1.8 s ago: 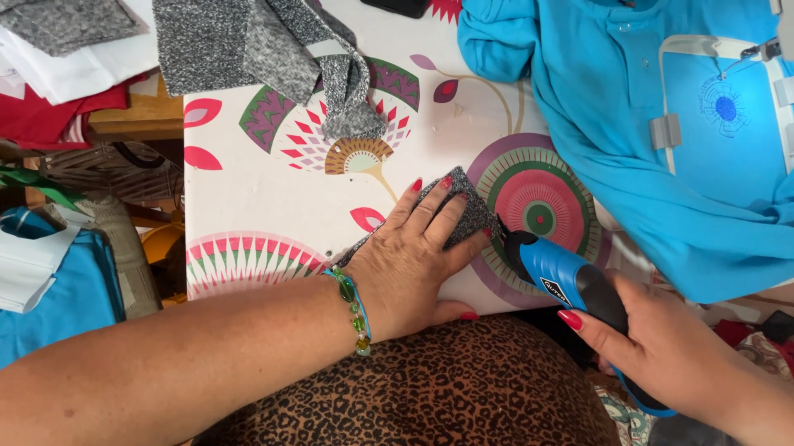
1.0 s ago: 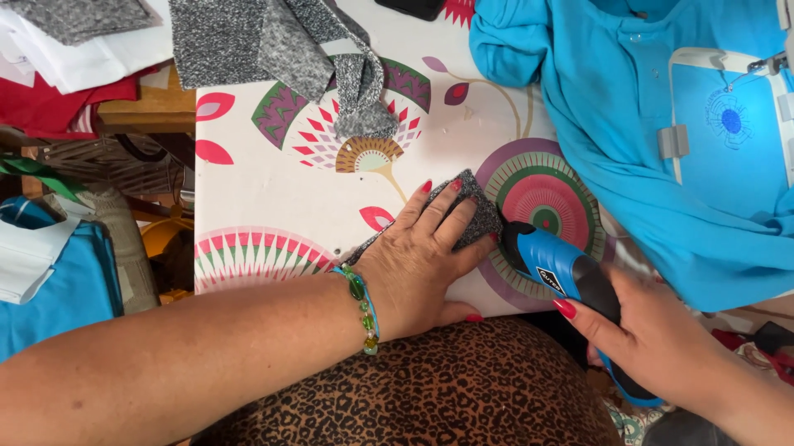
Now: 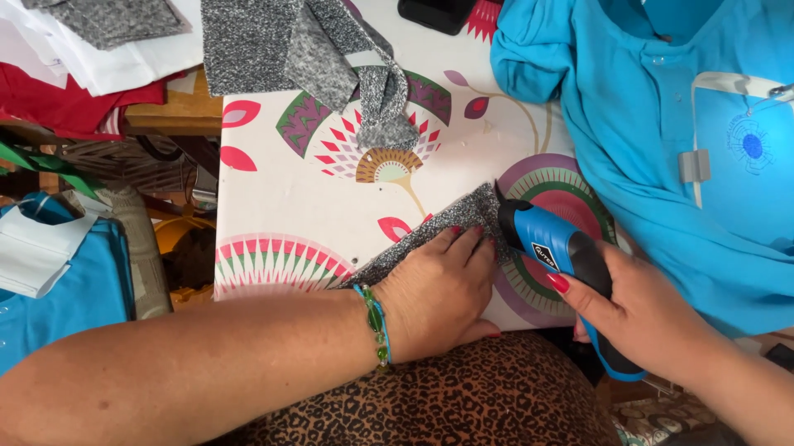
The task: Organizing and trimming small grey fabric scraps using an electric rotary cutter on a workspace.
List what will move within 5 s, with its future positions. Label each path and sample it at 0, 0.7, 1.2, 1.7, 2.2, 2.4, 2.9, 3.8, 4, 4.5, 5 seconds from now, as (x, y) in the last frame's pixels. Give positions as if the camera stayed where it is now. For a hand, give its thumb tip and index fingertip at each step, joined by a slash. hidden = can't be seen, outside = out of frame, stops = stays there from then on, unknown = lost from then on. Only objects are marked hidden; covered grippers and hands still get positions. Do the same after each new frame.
blue and black electric cutter: (562, 251) (541, 73) (496, 111) (503, 137) stops
grey knit fabric strip: (422, 235) (414, 273) (413, 268) (435, 236) (388, 238) (385, 233) (386, 220) (406, 234) (391, 180) (380, 134) (380, 134)
grey knit fabric strip: hidden hidden hidden hidden hidden hidden hidden hidden (427, 290) (403, 283) outside
left hand: (500, 338)/(485, 265) (518, 314)/(536, 248) (556, 290)/(546, 244) (533, 339)/(527, 260) (448, 335)/(482, 280) (481, 343)/(524, 290) (261, 245)/(230, 222) (253, 253)/(235, 246) (231, 208)/(217, 227) (406, 335)/(385, 276) outside/(233, 352)
right hand: (560, 279)/(568, 274) (518, 126)/(571, 68) (490, 158)/(518, 99) (526, 211)/(523, 182) (626, 392)/(592, 369) (625, 385)/(622, 357) (503, 243)/(505, 202) (564, 249)/(551, 235) (574, 153)/(556, 135) (433, 272)/(433, 234) (303, 408)/(291, 382)

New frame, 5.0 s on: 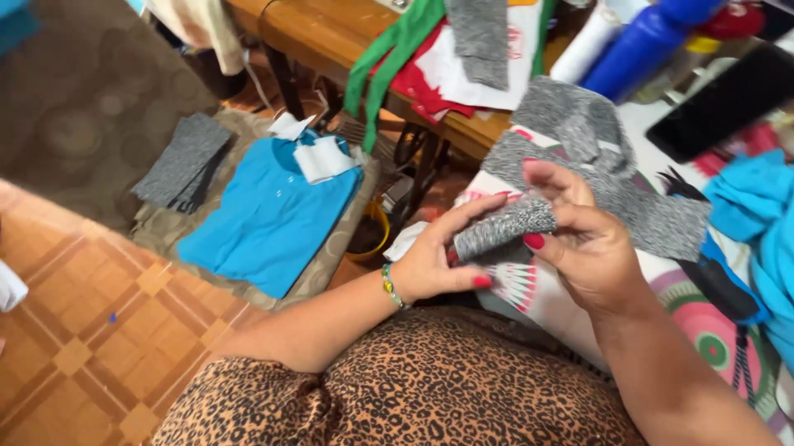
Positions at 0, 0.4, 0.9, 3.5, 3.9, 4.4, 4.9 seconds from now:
grey knit fabric strip: (502, 228) (379, 196) (188, 152) hidden hidden hidden hidden
long irregular grey fabric scrap: (573, 124) (573, 124) (573, 124) (573, 124) (573, 124) (577, 211) (592, 248)
left hand: (496, 291)/(505, 196) (366, 218)/(372, 207) (184, 162)/(183, 151) (158, 216)/(134, 215) (437, 190)/(447, 165) (566, 205)/(583, 178) (527, 202)/(535, 190)
right hand: (524, 238)/(530, 220) (440, 211)/(431, 178) (485, 234)/(473, 224) (625, 313)/(621, 302) (598, 225)/(604, 185) (668, 311)/(699, 313) (677, 343)/(692, 321)

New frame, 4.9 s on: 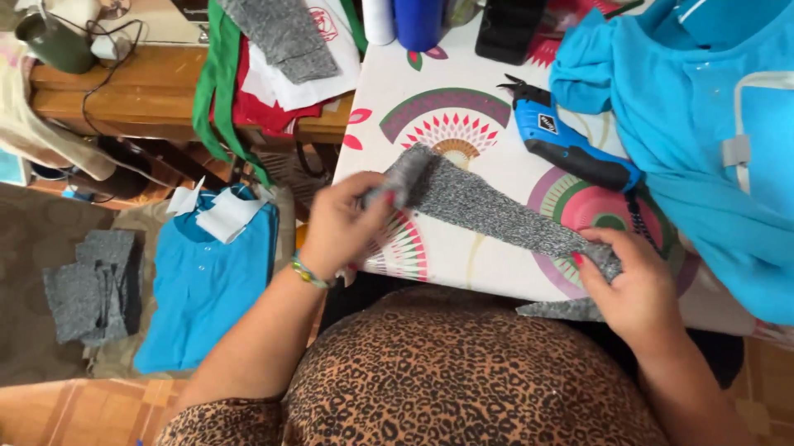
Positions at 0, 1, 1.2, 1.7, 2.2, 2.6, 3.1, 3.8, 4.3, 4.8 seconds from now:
long irregular grey fabric scrap: (478, 204) (439, 199) (438, 128) (431, 91) (434, 84) stops
short grey fabric piece: hidden (264, 36) (264, 36) (271, 23) outside (439, 172) (436, 132) (408, 140) stops
tapered grey fabric piece: hidden hidden hidden hidden outside (451, 228) (440, 197) (485, 231) (470, 231) (486, 244)
left hand: (385, 200)/(387, 184) (336, 156)/(337, 133) (275, 65)/(267, 53) outside outside (425, 221)/(432, 202) (436, 247)/(430, 217) (468, 232)/(465, 199) (449, 203)/(457, 176) (444, 264)/(451, 237)
right hand: (586, 260)/(588, 233) (464, 244)/(441, 216) (451, 159)/(422, 150) (432, 159)/(431, 129) (429, 128)/(422, 101) (483, 206)/(481, 169) (475, 133)/(451, 115) (515, 177)/(502, 140) (517, 287)/(506, 249) (533, 271)/(525, 234)

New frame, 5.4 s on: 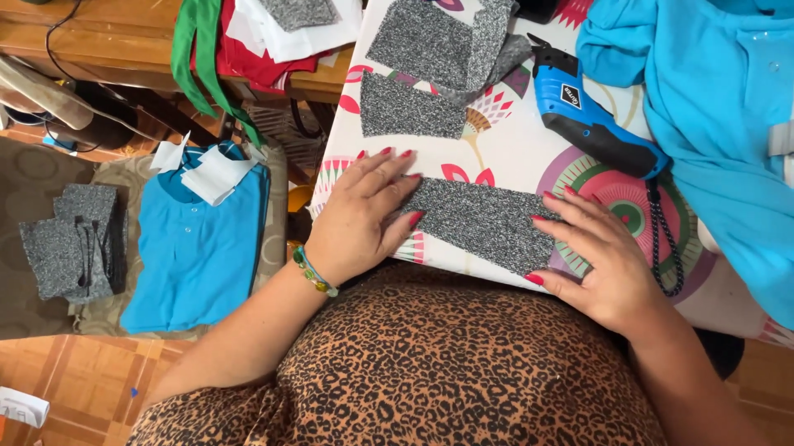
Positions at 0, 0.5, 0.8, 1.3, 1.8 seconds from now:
left hand: (420, 218)/(420, 176) (416, 209)/(409, 179) (413, 209)/(407, 180) stops
right hand: (539, 275)/(535, 221) (537, 228)/(549, 201) (538, 230)/(547, 193) (551, 217)/(551, 187) (560, 219)/(550, 193)

